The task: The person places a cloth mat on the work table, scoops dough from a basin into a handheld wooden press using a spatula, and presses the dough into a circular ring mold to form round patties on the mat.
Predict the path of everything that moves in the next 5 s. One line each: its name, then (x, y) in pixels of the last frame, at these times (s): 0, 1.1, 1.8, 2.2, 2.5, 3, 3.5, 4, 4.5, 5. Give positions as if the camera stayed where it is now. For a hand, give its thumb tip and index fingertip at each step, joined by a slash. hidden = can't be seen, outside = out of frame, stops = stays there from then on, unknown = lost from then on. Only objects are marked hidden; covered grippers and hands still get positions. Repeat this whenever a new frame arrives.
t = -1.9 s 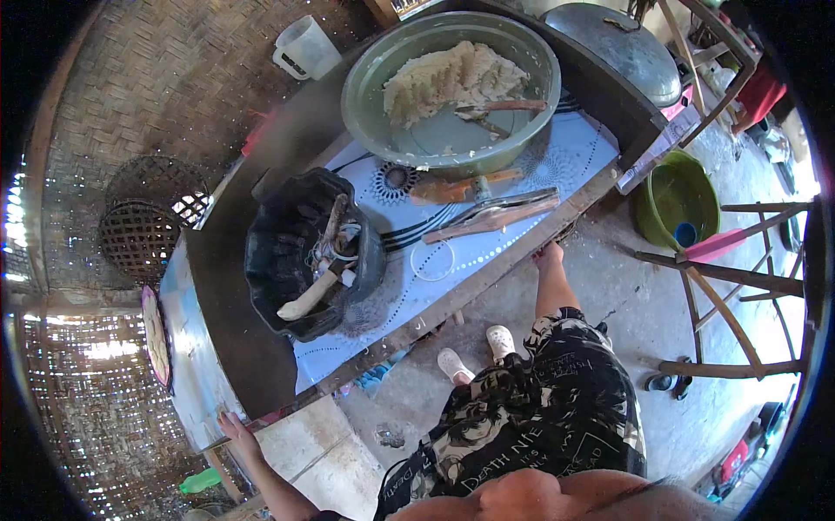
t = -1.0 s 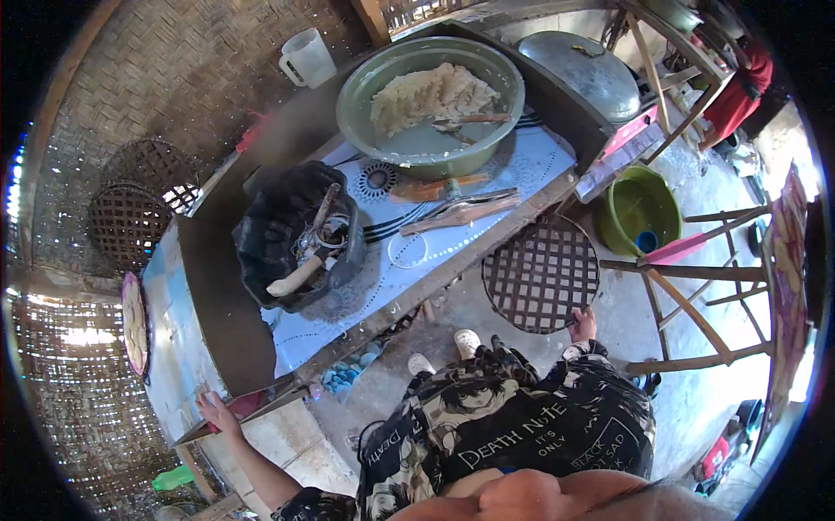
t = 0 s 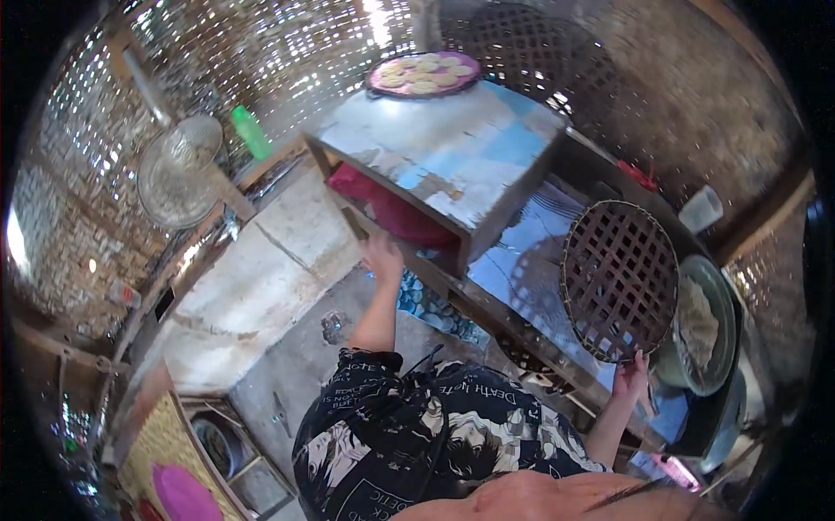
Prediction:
round woven bamboo tray: (620, 281) (616, 281) (635, 334) (635, 334) (635, 334) hidden hidden hidden hidden hidden
round pink cloth mat: (398, 215) (384, 230) (491, 182) (628, 240) (623, 277) (611, 287) (586, 263) (616, 265) (625, 260) (625, 260)
dark winged press barrel: (639, 368) (639, 368) (639, 368) (639, 368) (639, 368) (639, 368) (625, 385) (635, 403) (596, 293) (536, 242)
wooden press plunger with white piston: (639, 371) (639, 371) (639, 371) (639, 371) (639, 371) (639, 371) (624, 387) (633, 401) (601, 289) (528, 228)
white ring mold: (630, 354) (630, 354) (630, 354) (630, 354) (630, 354) (630, 354) (630, 354) (630, 354) (630, 354) (602, 369)
left hand: (393, 244)/(385, 233) (376, 274)/(382, 261) (435, 166)/(461, 140) (597, 318)/(627, 318) (590, 344)/(616, 346) (548, 268)/(545, 231) (543, 222)/(532, 194) (582, 233)/(581, 208) (616, 319)/(624, 293) (578, 233)/(572, 235)
right hand: (640, 353)/(644, 346) (665, 350)/(677, 347) (565, 176)/(557, 157) (689, 311)/(691, 288) (656, 352)/(659, 337) (675, 385)/(681, 369) (630, 412)/(653, 398) (627, 429)/(640, 414) (663, 367)/(651, 349) (598, 391)/(600, 384)

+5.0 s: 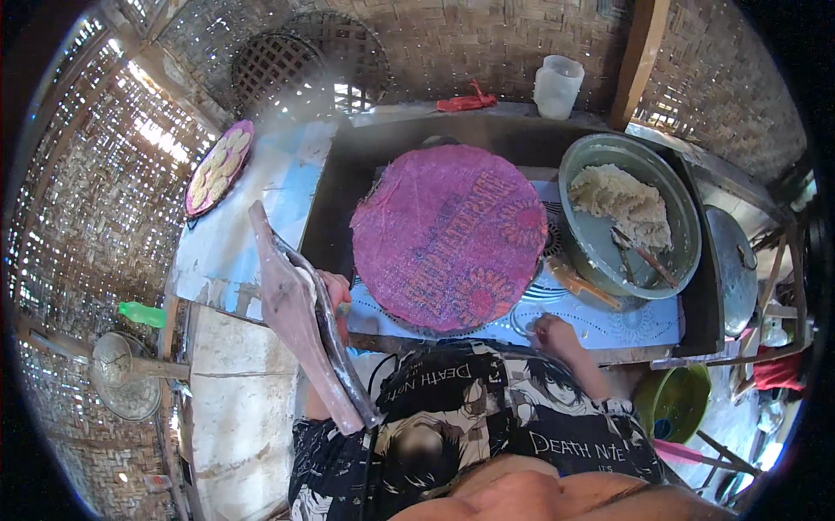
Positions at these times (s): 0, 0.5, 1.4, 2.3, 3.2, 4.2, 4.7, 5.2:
dark winged press barrel: (317, 306) (351, 304) (570, 284) (495, 230) (508, 294) (502, 266) (622, 258) (611, 234)
wooden press plunger with white piston: (291, 310) (319, 301) (619, 239) (632, 257) (576, 303) (550, 302) (595, 310) (593, 295)
white ring mold: (528, 319) (484, 273) (496, 287) stops
wooden spatula: (645, 257) (645, 257) (645, 257) (645, 257) (620, 194) (621, 233) (701, 249) (721, 237)
left hand: (316, 296)/(325, 290) (338, 289)/(343, 271) (554, 277)/(552, 261) (555, 249)/(540, 217) (551, 294)/(534, 277) (525, 264)/(519, 252) (626, 258)/(620, 233) (616, 227)/(605, 212)
right hand: (540, 339)/(537, 331) (520, 298)/(511, 290) (581, 322)/(596, 299) (659, 244)/(668, 228) (627, 207)/(623, 198) (637, 236)/(635, 237) (724, 250)/(705, 248) (707, 243)/(705, 224)

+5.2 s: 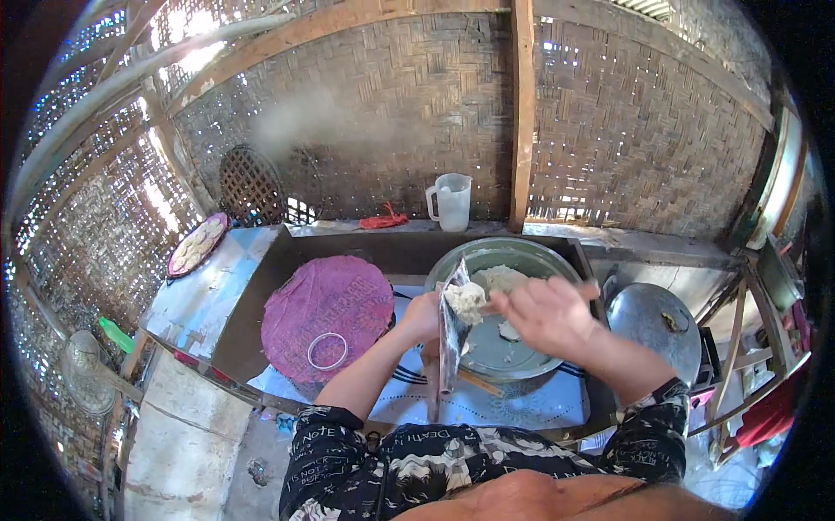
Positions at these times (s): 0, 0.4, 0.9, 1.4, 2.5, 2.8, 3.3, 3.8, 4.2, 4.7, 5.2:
dark winged press barrel: (451, 322) (445, 316) (457, 319) (431, 295) (451, 309) (444, 304) (457, 313) (451, 265) (457, 271) (376, 274) (354, 341)
wooden press plunger with white piston: (432, 374) (429, 364) (437, 363) (437, 353) (433, 360) (439, 360) (437, 362) (471, 326) (476, 328) (459, 333) (432, 312)
wooden spatula: (522, 301) (530, 271) (518, 290) (521, 275) (516, 277) (537, 254) (528, 284) (518, 302) (517, 297) (540, 338) (540, 338)
left hand: (457, 316)/(453, 305) (447, 312)/(440, 307) (455, 311)/(447, 304) (449, 296)/(454, 281) (456, 309)/(451, 295) (456, 307)/(453, 288) (462, 309)/(454, 301) (451, 256)/(460, 250) (453, 262)/(459, 258) (418, 298)/(413, 281) (380, 368)/(384, 336)
right hand: (522, 312)/(510, 295) (573, 275)/(570, 260) (544, 298)/(539, 284) (567, 279)/(569, 262) (532, 283)/(536, 274) (575, 262)/(578, 247) (539, 293)/(542, 283) (538, 309)/(547, 303) (534, 309)/(543, 302) (518, 324)/(461, 330) (434, 327)/(434, 270)

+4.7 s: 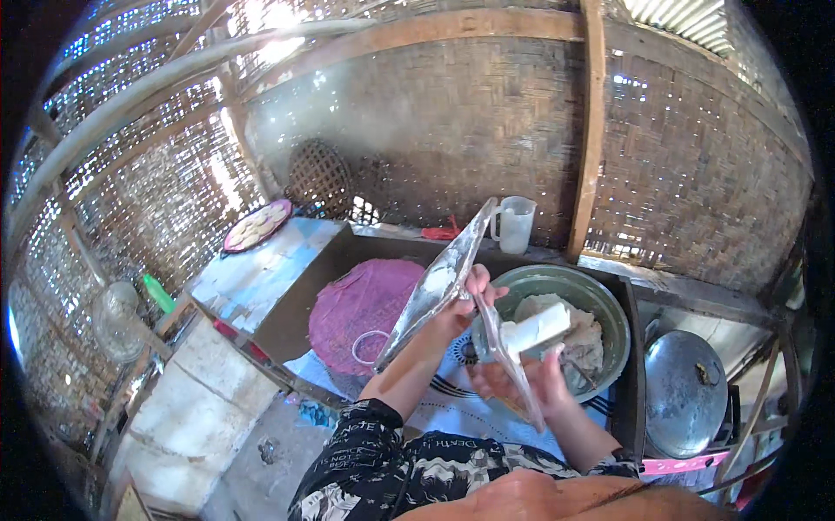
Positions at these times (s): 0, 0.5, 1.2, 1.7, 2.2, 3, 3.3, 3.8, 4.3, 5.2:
dark winged press barrel: (440, 280) (405, 340) (352, 322) (363, 331) (382, 333) (377, 330) (366, 337) (380, 316) (320, 353) (301, 343)
wooden press plunger with white piston: (506, 349) (486, 323) (365, 291) (395, 294) (403, 309) (389, 309) (376, 321) (392, 298) (295, 346) (275, 334)
left hand: (475, 309)/(473, 292) (425, 369)/(435, 341) (370, 344)/(370, 319) (316, 291)/(339, 225) (333, 276)/(350, 274) (331, 275)/(343, 282) (320, 281)/(332, 291) (333, 282)/(359, 270) (317, 330)/(319, 324) (298, 321)/(306, 330)
right hand: (562, 349)/(508, 347) (487, 336)/(495, 285) (390, 335)/(390, 306) (451, 324)/(424, 371) (432, 317)/(433, 349) (408, 323)/(422, 330) (397, 338)/(413, 347) (407, 319)/(421, 320) (405, 342)/(415, 343) (403, 344)/(412, 343)

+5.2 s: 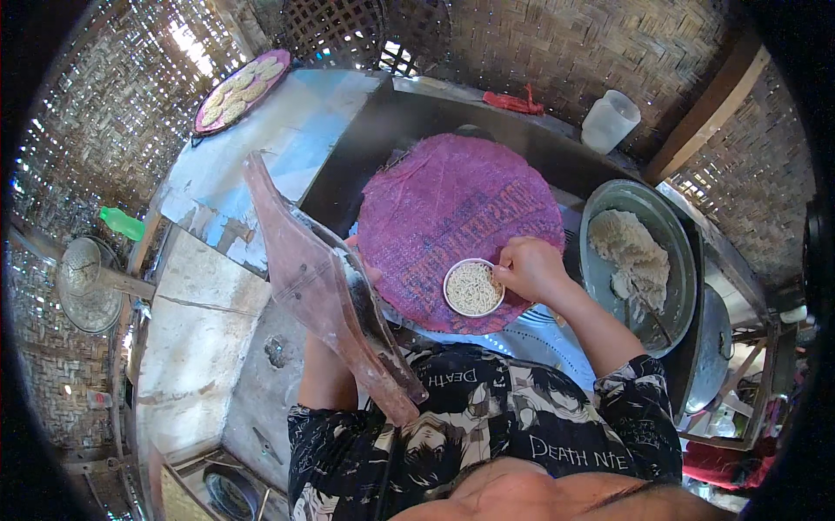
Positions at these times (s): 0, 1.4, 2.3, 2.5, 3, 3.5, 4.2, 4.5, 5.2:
dark winged press barrel: (357, 289) (428, 251) (426, 241) (438, 251) (420, 199) (528, 298) (587, 288) (599, 301) (503, 326)
wooden press plunger with white piston: (311, 280) (455, 228) (430, 216) (445, 232) (437, 183) (556, 224) (716, 300) (672, 278) (562, 334)
white ring mold: (474, 288) (421, 263) stops
wooden spatula: (648, 313) (648, 313) (648, 313) (648, 313) (648, 313) (648, 313) (648, 313) (638, 317) (618, 325)
left hand: (348, 253)/(359, 262) (296, 161)/(349, 138) (297, 179)/(330, 168) (311, 190)/(343, 187) (371, 201)/(377, 165) (523, 250)/(513, 235) (619, 295)/(626, 249) (630, 288)/(621, 258) (529, 333)/(506, 304)
right hand: (501, 272)/(507, 268) (506, 235)/(490, 273) (484, 221)/(507, 248) (497, 235)/(521, 261) (483, 226)/(474, 258) (551, 265)/(559, 228) (753, 319)/(758, 313) (638, 300)/(646, 282) (648, 332)/(641, 328)

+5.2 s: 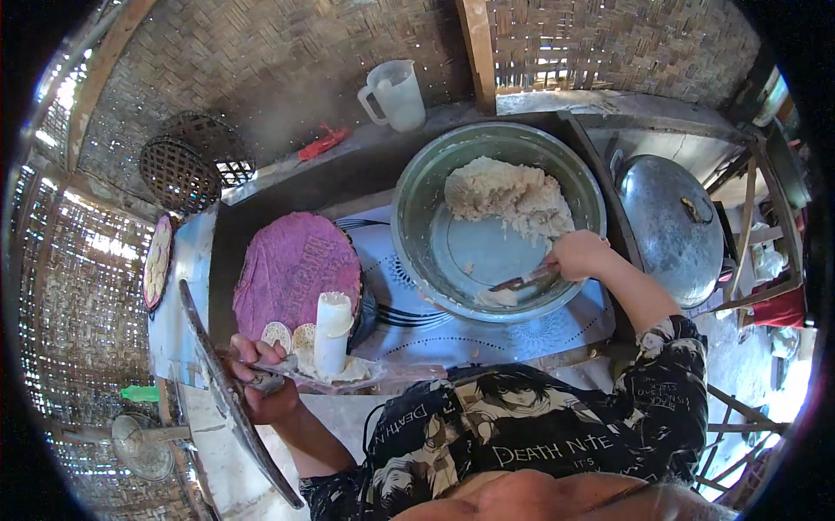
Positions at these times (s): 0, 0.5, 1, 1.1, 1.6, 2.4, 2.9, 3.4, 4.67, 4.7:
dark winged press barrel: (230, 395) (227, 378) (228, 368) (229, 367) (227, 362) (235, 362) (378, 280) (389, 286) (374, 265) (360, 268)
wooden press plunger with white piston: (333, 370) (332, 360) (336, 358) (336, 359) (336, 358) (341, 350) (419, 311) (384, 350) (386, 329) (383, 329)
wooden spatula: (526, 279) (516, 274) (549, 256) (544, 264) (548, 265) (537, 287) (506, 250) (428, 247) (399, 251) (400, 243)
left hand: (249, 393)/(247, 375) (254, 385)/(248, 368) (258, 379)/(254, 364) (259, 380)/(254, 365) (260, 371)/(255, 364) (276, 366)/(268, 350) (388, 291)/(369, 254) (395, 284)/(385, 257) (387, 263)/(378, 247) (376, 263)/(373, 246)
right hand: (565, 267)/(557, 266) (552, 262)/(542, 262) (590, 247)/(584, 245) (585, 255)/(580, 252) (590, 258)/(592, 255) (564, 280)/(565, 280) (554, 263)/(533, 257) (470, 244)/(442, 218) (455, 242)/(442, 226) (461, 233)/(449, 213)

